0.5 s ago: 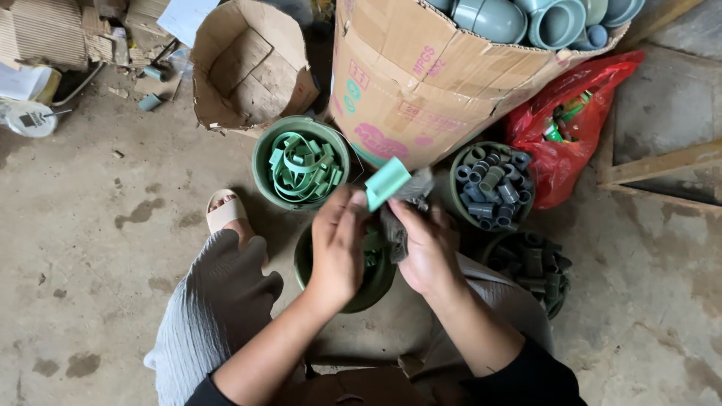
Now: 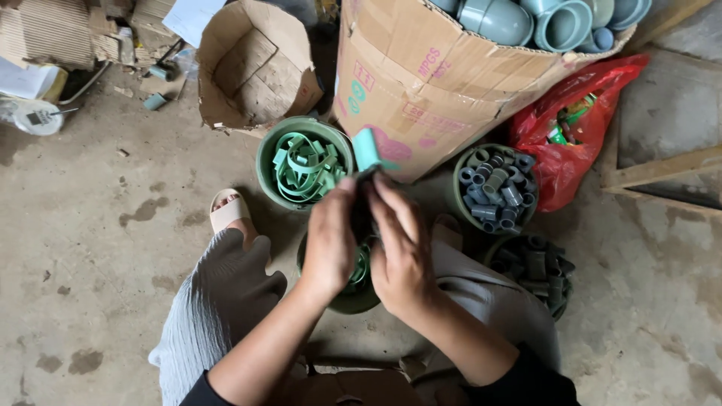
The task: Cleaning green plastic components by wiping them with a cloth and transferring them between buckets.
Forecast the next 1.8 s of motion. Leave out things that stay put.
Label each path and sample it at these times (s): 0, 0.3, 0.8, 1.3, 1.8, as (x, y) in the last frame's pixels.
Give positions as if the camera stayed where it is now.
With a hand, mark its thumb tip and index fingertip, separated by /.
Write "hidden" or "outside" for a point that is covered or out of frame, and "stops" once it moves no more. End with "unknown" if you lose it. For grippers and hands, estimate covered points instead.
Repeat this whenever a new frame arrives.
curved green plastic clip: (365, 165) (359, 162) (334, 175) (324, 181) (400, 220)
grey wiping cloth: (363, 209) (356, 215) (381, 210) (367, 219) (419, 217)
left hand: (349, 185)/(377, 197) (355, 168)/(377, 171) (319, 156)/(339, 149) (309, 160)/(326, 152) (393, 196)/(376, 190)
right hand: (387, 231)/(365, 188) (381, 229)/(362, 191) (388, 210)/(386, 171) (372, 227)/(362, 197) (416, 214)/(400, 207)

